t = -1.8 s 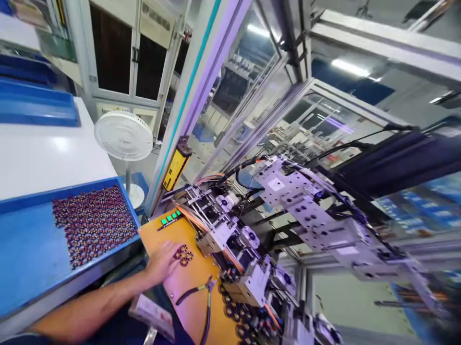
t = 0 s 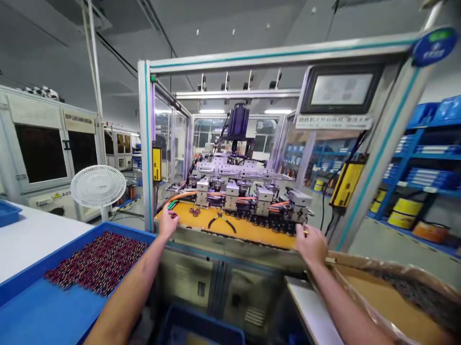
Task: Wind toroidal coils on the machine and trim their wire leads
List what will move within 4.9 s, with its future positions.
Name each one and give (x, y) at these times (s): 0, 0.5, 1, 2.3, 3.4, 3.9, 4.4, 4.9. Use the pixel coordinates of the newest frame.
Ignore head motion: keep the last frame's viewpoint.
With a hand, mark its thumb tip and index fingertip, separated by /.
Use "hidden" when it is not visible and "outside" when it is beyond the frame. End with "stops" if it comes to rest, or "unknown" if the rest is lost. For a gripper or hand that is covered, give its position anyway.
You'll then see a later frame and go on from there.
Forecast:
red wire-wound toroidal coil: (174, 216) (189, 284) (208, 303) (215, 310) (221, 332) outside (224, 331) (225, 338)
left hand: (180, 210)/(177, 206) (192, 294)/(181, 254) (214, 318)/(203, 270) (214, 325)/(208, 279) (219, 335)/(224, 320) outside/(236, 344) (223, 343)/(226, 320) outside/(228, 326)
right hand: (294, 221)/(298, 227) (226, 287)/(213, 272) (226, 323)/outside (227, 312)/(229, 328) (232, 310)/(240, 327) (217, 315)/(224, 325) (233, 308)/(238, 322) (229, 324)/(234, 341)

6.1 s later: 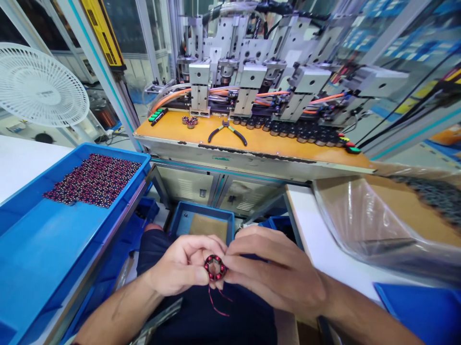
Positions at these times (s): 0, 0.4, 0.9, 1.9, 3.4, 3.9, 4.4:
red wire-wound toroidal coil: (215, 267) (216, 262) (220, 251) (224, 249) hidden (208, 273) (200, 256)
left hand: (209, 280)/(223, 260) (214, 278)/(225, 253) (218, 263)/(225, 248) (226, 265)/(223, 245) (203, 301)/(229, 272) (189, 280)/(216, 267) (200, 287)/(191, 257)
right hand: (227, 274)/(223, 266) (232, 260)/(226, 263) (236, 254)/(230, 261) (240, 250)/(234, 256) unknown

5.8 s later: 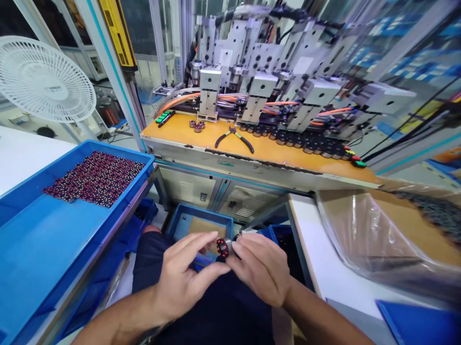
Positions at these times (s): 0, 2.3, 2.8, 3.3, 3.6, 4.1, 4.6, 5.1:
red wire-wound toroidal coil: (224, 248) (170, 226) (184, 226) (195, 231) (197, 232) (195, 233) (197, 238) (195, 244)
cutting pliers with black and green handles: (234, 136) hidden (231, 248) (221, 262) (221, 259) (226, 250) (227, 264) (220, 264)
left hand: (225, 267)/(222, 239) (171, 236)/(173, 230) (183, 237)/(187, 232) (194, 243)/(200, 236) (196, 243)/(203, 236) (196, 246)/(198, 241) (194, 252)/(185, 236) (191, 258)/(184, 238)

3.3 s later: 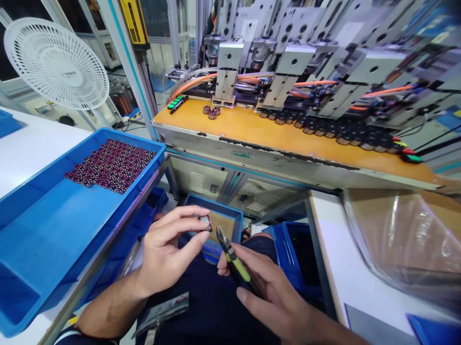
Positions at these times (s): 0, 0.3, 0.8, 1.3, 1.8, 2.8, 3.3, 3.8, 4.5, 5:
red wire-wound toroidal coil: (206, 223) (208, 224) (207, 225) (208, 231) (206, 236) (193, 220) (161, 225) (85, 200) hidden hidden
cutting pliers with black and green handles: (232, 257) (234, 254) (239, 245) (240, 260) (233, 260) hidden hidden (246, 126) (244, 120) (243, 116)
left hand: (205, 235)/(212, 229) (207, 235)/(215, 229) (207, 238)/(210, 234) (204, 244)/(196, 228) (201, 250)/(195, 231) (198, 229)/(192, 217) (163, 235)/(166, 219) (91, 195)/(90, 194) (139, 143)/(133, 129) (213, 105)/(206, 100)
right hand: (239, 288)/(225, 243) (239, 281)/(222, 244) (238, 266)/(225, 240) (260, 303)/(247, 253) (250, 302)/(241, 254) unknown

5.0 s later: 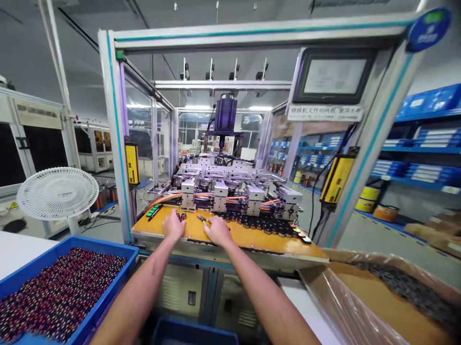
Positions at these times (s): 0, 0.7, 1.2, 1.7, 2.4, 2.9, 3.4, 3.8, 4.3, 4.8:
red wire-wound toroidal coil: (181, 218) (165, 318) (184, 343) outside outside outside outside outside outside outside
left hand: (185, 216)/(180, 211) (164, 335)/(153, 295) outside/(175, 306) outside/(192, 326) outside/(189, 330) outside outside outside outside outside
right hand: (204, 225)/(208, 223) (188, 284)/(187, 280) outside outside outside outside outside outside outside outside

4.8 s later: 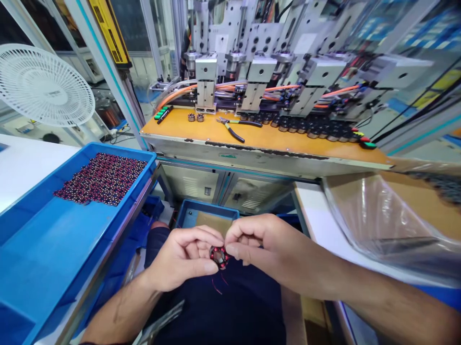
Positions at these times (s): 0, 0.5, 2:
right hand: (225, 246)/(229, 261) (224, 249)/(231, 268) (234, 255)/(227, 258)

